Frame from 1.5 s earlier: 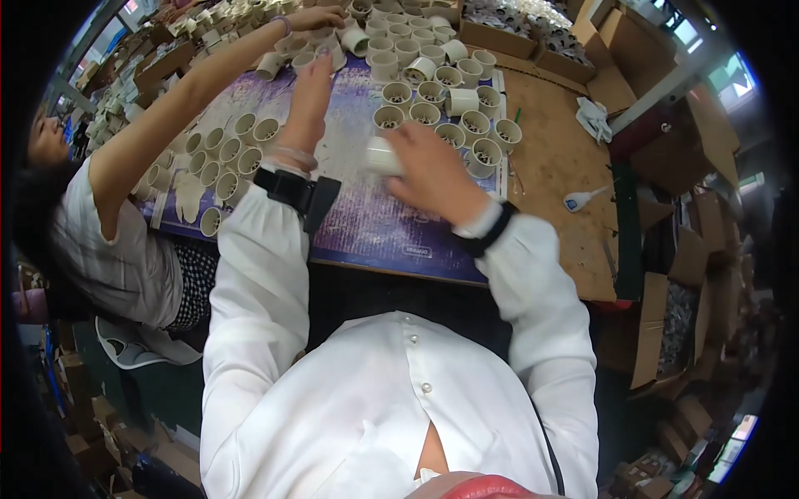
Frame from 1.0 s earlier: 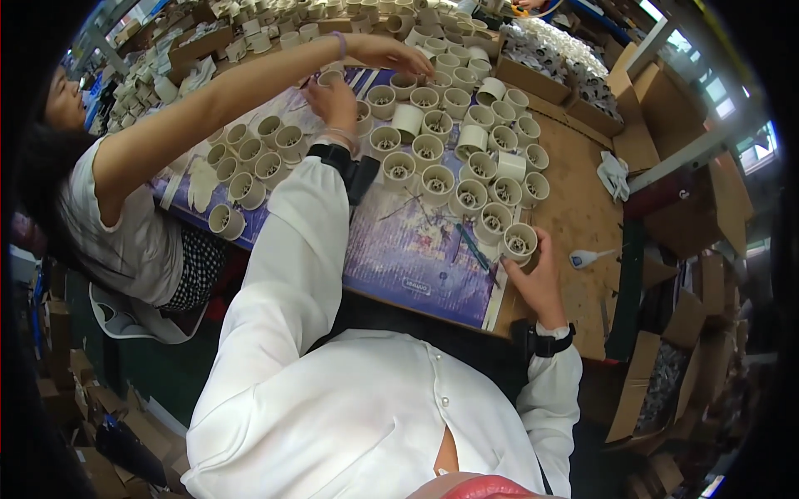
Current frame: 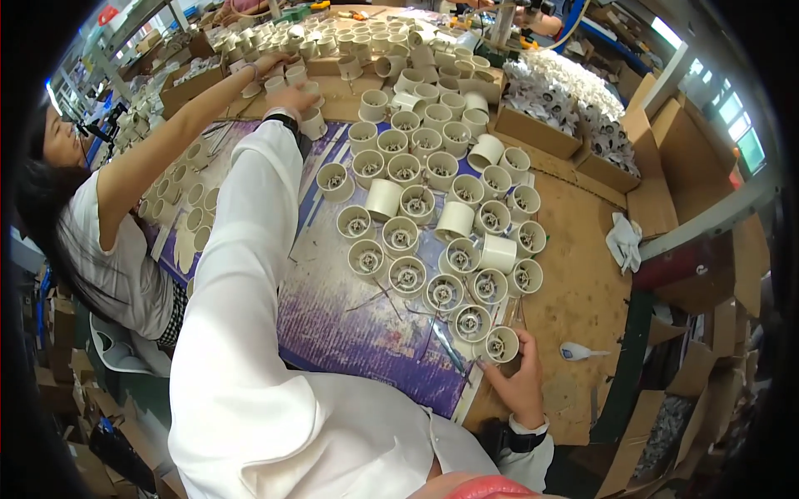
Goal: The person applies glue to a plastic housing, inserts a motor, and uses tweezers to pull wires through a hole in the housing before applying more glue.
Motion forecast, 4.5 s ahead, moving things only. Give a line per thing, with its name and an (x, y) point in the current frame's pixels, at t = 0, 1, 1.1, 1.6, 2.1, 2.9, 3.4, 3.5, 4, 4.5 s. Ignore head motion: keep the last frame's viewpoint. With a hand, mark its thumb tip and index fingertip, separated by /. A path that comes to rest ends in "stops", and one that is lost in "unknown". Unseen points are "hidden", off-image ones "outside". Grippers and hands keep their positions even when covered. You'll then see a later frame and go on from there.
cream plastic housing: (502, 344) (516, 311) (518, 312) (490, 296) (524, 272) (522, 304) stops
cream plastic housing: (407, 276) (407, 276) (407, 276) (407, 276) (407, 276) (407, 276) (460, 326) (464, 327) (457, 340) (472, 304)
left hand: (317, 95)/(299, 85) (369, 113)/(383, 111) (364, 135)/(365, 111) (390, 304)/(384, 207) (442, 281)/(438, 198) (368, 101)/(363, 103) (400, 145)/(398, 136) (367, 124)/(360, 115) (367, 109)/(344, 97) (393, 151)/(388, 136)
right hand: (483, 362)/(510, 333) (499, 330)/(531, 301) (502, 336)/(539, 304) (473, 311)/(525, 271) (508, 286)/(548, 255) (490, 342)/(524, 303) (446, 354)/(476, 309) (452, 355)/(483, 310) (451, 360)/(481, 316) (462, 328)/(478, 293)

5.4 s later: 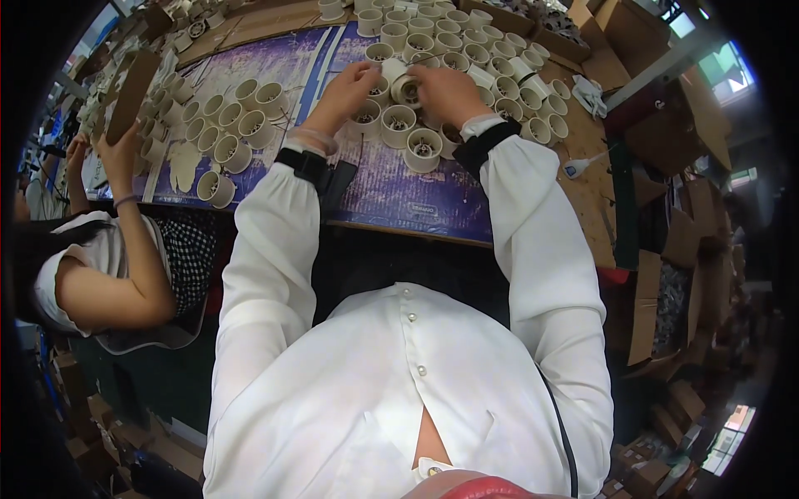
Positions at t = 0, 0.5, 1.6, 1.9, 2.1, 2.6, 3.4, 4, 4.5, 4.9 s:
cream plastic housing: (423, 148) (423, 148) (341, 161) (370, 179) (376, 179) (399, 179) (381, 175) (388, 178) (399, 187) (395, 189)
left hand: (377, 70)/(372, 63) (411, 76)/(389, 60) (335, 176)/(335, 155) (377, 195)/(368, 155) (384, 201)/(373, 156) (409, 205)/(392, 153) (363, 164)/(396, 158) (367, 166)/(405, 165) (378, 176)/(400, 168) (376, 181)/(397, 164)
right hand: (426, 88)/(412, 72) (429, 95)/(424, 85) (365, 122)/(362, 98) (430, 127)/(412, 108) (449, 190)/(440, 170) (426, 201)/(426, 187) (462, 190)/(464, 179) (440, 181)/(439, 173) (424, 177)/(427, 168) (428, 179)/(429, 174)

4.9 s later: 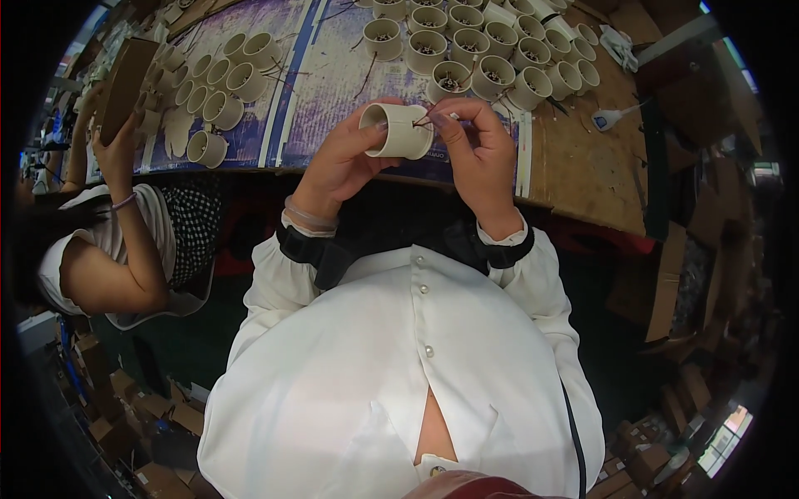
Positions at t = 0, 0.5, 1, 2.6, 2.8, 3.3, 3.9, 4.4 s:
cream plastic housing: (397, 131) (403, 139) (380, 130) (368, 123) (367, 123) (369, 129) (378, 137) (388, 139)
left hand: (375, 122)/(401, 105) (377, 128)/(411, 122) (366, 118)/(415, 125) (361, 117)/(390, 110) (357, 116)/(388, 109) (360, 119)/(398, 110) (366, 118)/(390, 106) (389, 132)/(402, 109)
right hand: (436, 119)/(437, 114) (442, 119)/(440, 118) (413, 103)/(418, 103) (404, 132)/(408, 120) (404, 134)/(408, 122) (403, 142)/(406, 127) (415, 136)/(417, 118) (430, 135)/(428, 123)

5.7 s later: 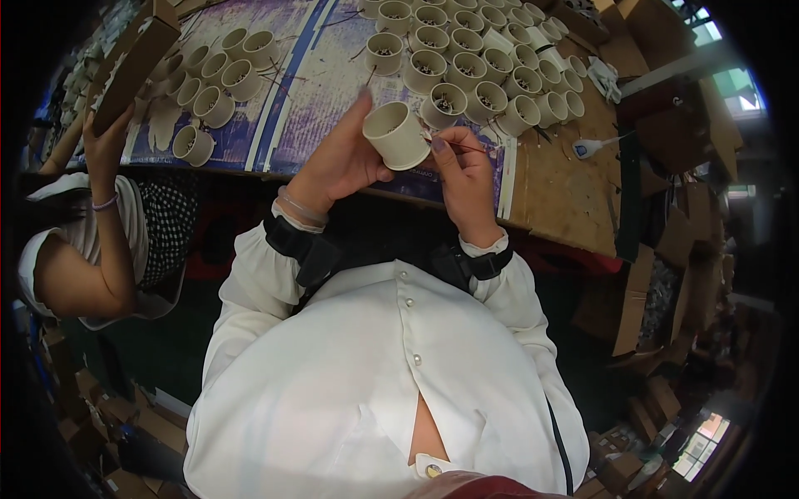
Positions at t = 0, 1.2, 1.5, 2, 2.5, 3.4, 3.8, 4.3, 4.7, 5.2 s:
cream plastic housing: (397, 136) (352, 115) (368, 132) (359, 133) (366, 133) (405, 157) (402, 153) stops
dark green tweezers: (542, 133) (542, 133) (539, 133) (537, 157) (541, 186) (478, 180) (466, 156) (462, 155) (455, 164) (465, 150)
left hand: (373, 99)/(418, 122) (377, 135)/(370, 97) (383, 152)/(382, 117) (375, 151)/(377, 119) (387, 156)/(385, 118) (415, 178)/(415, 133) (420, 175)/(412, 128) stops
right hand: (436, 142)/(431, 141) (511, 168)/(508, 155) (536, 140)/(536, 132) (548, 190)/(546, 184) (559, 204)/(561, 191) (452, 174)/(461, 161) (438, 159)/(450, 147) (433, 160)/(444, 149) (426, 165)/(436, 158) (435, 155)/(448, 143)

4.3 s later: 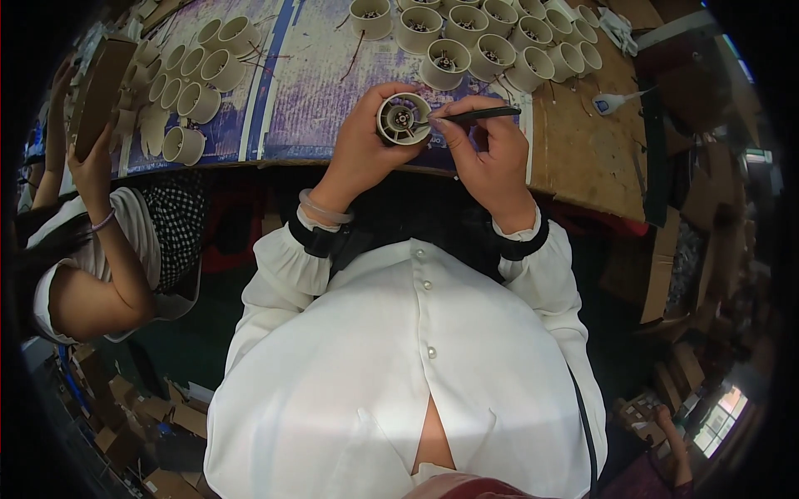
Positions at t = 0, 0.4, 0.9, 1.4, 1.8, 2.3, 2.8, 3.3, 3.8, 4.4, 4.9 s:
cream plastic housing: (404, 120) (407, 119) (405, 117) (404, 118) (404, 117) (400, 115) (396, 113) (417, 112) (427, 92) (425, 97) (422, 97)
dark green tweezers: (471, 116) (463, 127) (473, 110) (472, 114) (472, 121) (459, 127) (455, 121) (466, 118) (474, 93) (471, 99) (473, 100)
right hand: (439, 124)/(449, 111) (431, 131)/(441, 122) (441, 118)/(454, 104) (440, 117)/(454, 106) (440, 123)/(454, 112) (429, 126)/(443, 117) (434, 123)/(442, 116) (447, 122)/(450, 113) (454, 99)/(455, 87) (447, 103)/(447, 94) (445, 104)/(449, 93)

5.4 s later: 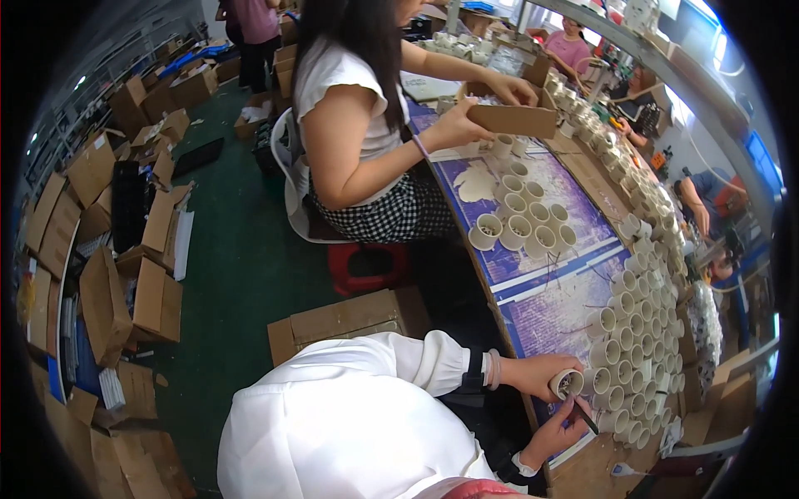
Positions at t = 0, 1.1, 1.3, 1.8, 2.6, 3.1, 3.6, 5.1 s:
cream plastic housing: (567, 384) (557, 379) (558, 378) (557, 379) (563, 370) (552, 345) hidden (564, 347)
dark green tweezers: (584, 417) (581, 413) (581, 411) (580, 408) (597, 429) (602, 381) (597, 420) (545, 404)
left hand: (555, 403)/(579, 378) (546, 396)/(571, 373) (549, 397)/(571, 372) (548, 395)/(571, 372) (555, 390)/(572, 364) (546, 362)/(558, 336) (561, 402)/(599, 368) (587, 343)/(597, 362)
right hand: (573, 402)/(576, 399) (570, 396)/(577, 398) (569, 395)/(576, 397) (570, 393)/(576, 396) (588, 410)/(592, 409) (591, 389)/(595, 386) (591, 416)/(587, 410) (570, 393)/(583, 388)

